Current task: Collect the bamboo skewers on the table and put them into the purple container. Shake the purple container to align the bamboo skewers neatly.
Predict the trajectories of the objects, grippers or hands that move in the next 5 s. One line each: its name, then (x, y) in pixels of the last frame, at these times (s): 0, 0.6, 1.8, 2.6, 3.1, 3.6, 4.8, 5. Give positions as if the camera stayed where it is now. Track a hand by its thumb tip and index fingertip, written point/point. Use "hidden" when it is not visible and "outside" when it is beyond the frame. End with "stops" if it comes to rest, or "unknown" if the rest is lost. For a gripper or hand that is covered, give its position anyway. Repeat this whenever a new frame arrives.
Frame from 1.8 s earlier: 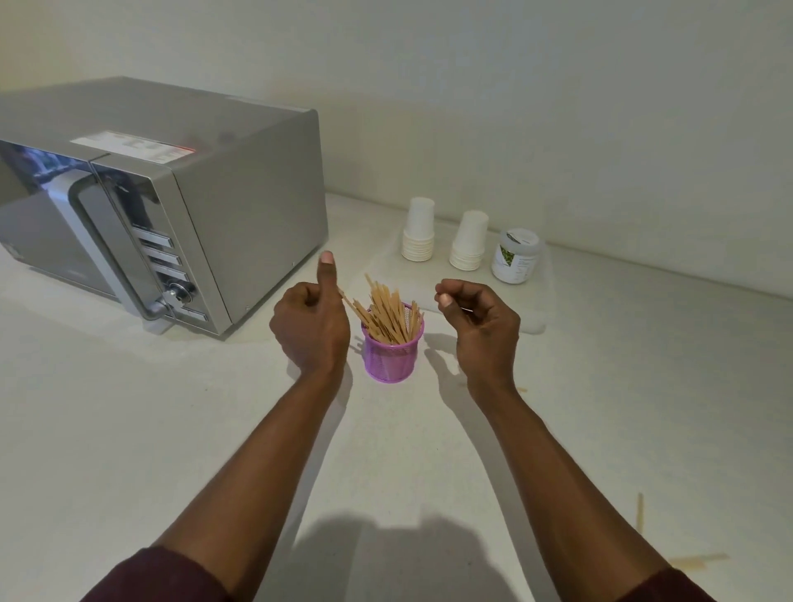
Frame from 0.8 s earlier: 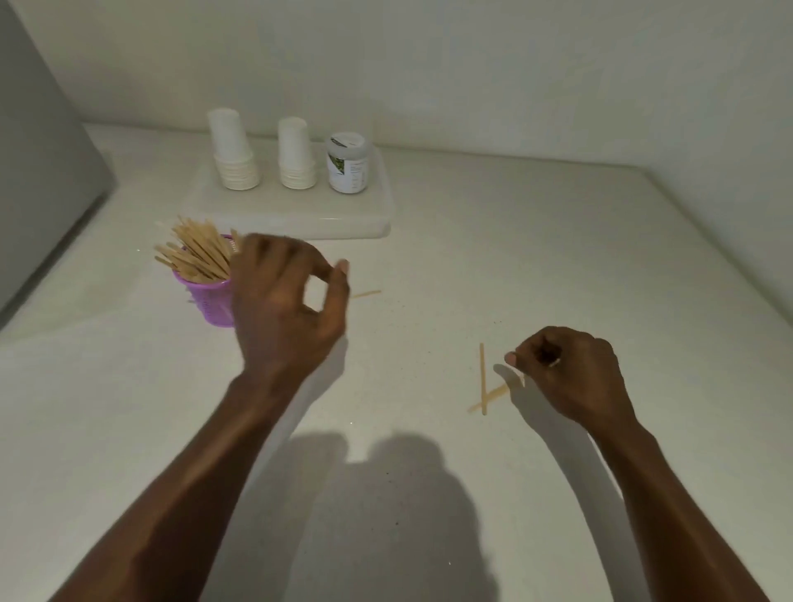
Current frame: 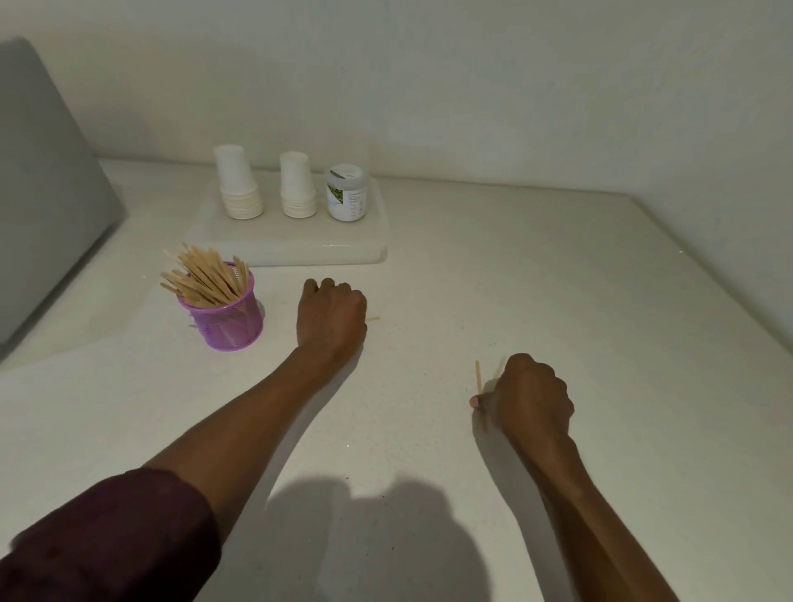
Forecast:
purple container with bamboo skewers: (224, 313) (224, 313) (224, 313) (272, 318) (391, 369) (397, 373) (367, 381) (371, 378)
single bamboo skewer: (369, 319) (373, 306) (186, 277) hidden hidden hidden hidden hidden
small bunch of bamboo skewers: (482, 391) (449, 365) (204, 236) hidden hidden hidden hidden hidden
left hand: (347, 316)/(345, 321) (369, 319)/(357, 326) (189, 275)/(189, 278) (152, 307)/(216, 332) (259, 391)/(222, 348) stops
right hand: (473, 400)/(506, 393) (462, 377)/(473, 373) (228, 258)/(216, 250) (243, 345)/(304, 250) (373, 408)/(426, 304) (373, 414)/(428, 303) (331, 420)/(408, 308) (333, 419)/(412, 309)

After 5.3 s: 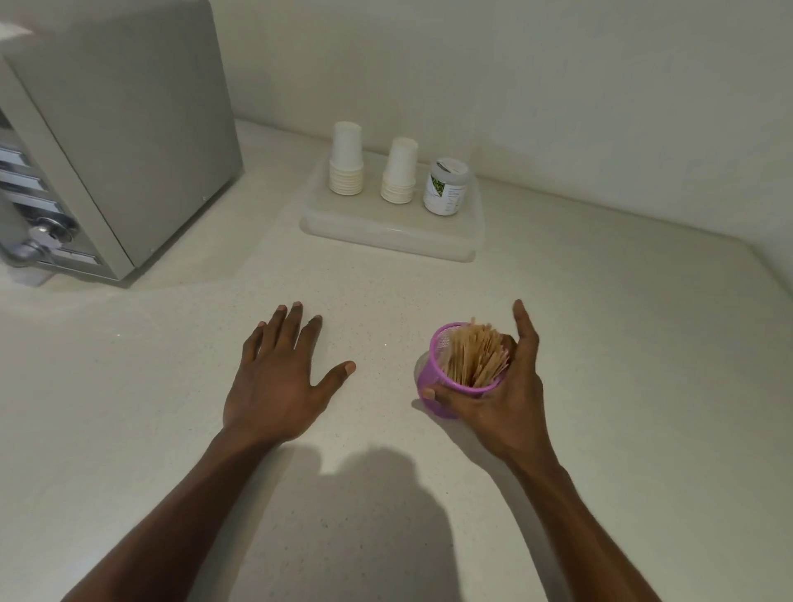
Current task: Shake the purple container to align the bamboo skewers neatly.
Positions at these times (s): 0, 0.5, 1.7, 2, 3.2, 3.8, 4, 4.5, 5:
purple container with bamboo skewers: (461, 369) (470, 356) (493, 339) (475, 353) (463, 355) (489, 330) (483, 323) (464, 339) (466, 318)
right hand: (429, 393)/(513, 304) (436, 386)/(514, 304) (466, 365)/(531, 282) (445, 377)/(509, 294) (456, 364)/(508, 280) (469, 351)/(532, 274) (472, 349)/(530, 271) (460, 352)/(499, 270) (450, 344)/(501, 253)

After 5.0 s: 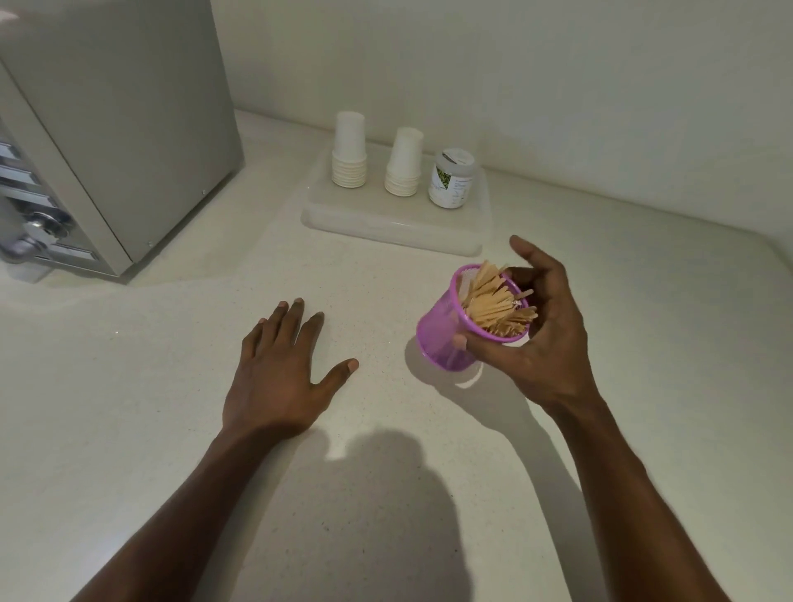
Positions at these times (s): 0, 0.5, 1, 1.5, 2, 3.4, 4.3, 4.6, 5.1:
purple container with bamboo skewers: (473, 317) (480, 320) (494, 322) (502, 321) (479, 334) (470, 343) stops
single bamboo skewer: hidden hidden hidden hidden hidden hidden (464, 311) (510, 274) (471, 325)
right hand: (456, 344)/(510, 249) (459, 341)/(515, 243) (470, 345)/(532, 252) (473, 345)/(533, 253) (455, 356)/(506, 272) (508, 308)/(510, 307) (465, 295)/(465, 290) (533, 244)/(535, 245) (470, 321)/(466, 312)

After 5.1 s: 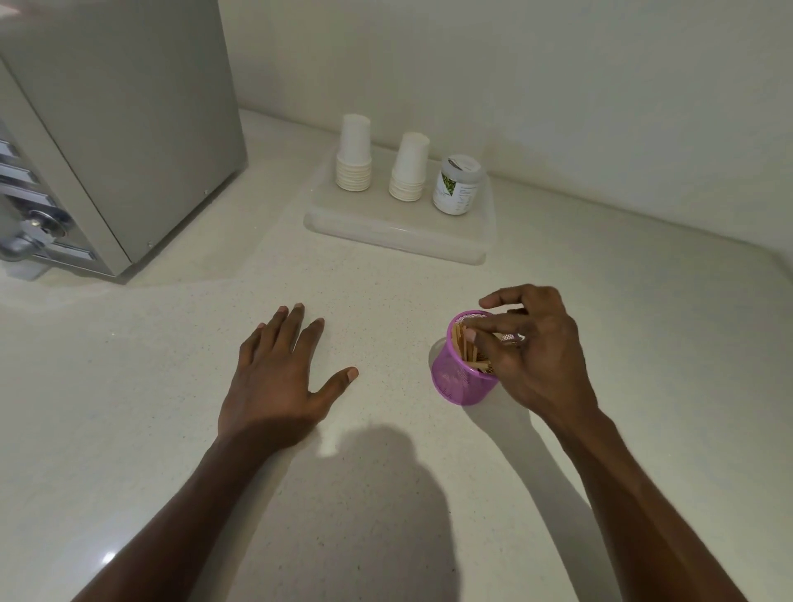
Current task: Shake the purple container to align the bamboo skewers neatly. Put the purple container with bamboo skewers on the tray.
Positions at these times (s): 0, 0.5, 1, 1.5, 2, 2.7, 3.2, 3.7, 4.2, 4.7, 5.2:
purple container with bamboo skewers: (466, 360) (466, 360) (466, 360) (466, 360) (477, 354) (464, 357) (423, 289) (381, 157) (360, 169) (352, 181) (350, 182)
left hand: (349, 364)/(319, 315) (349, 363)/(319, 315) (349, 364)/(318, 315) (349, 364)/(318, 316) (349, 365)/(318, 315) (349, 365)/(319, 315) (350, 365)/(319, 311) (349, 362)/(319, 306) (355, 369)/(320, 331) (357, 368)/(321, 329) (358, 365)/(324, 317)
right hand: (473, 333)/(469, 324) (521, 321)/(514, 304) (510, 325)/(505, 310) (534, 323)/(531, 317) (432, 381)/(513, 302) (433, 389)/(493, 291) (404, 323)/(450, 238) (366, 179)/(407, 129) (347, 183)/(381, 145) (337, 202)/(368, 160) (337, 203)/(365, 163)

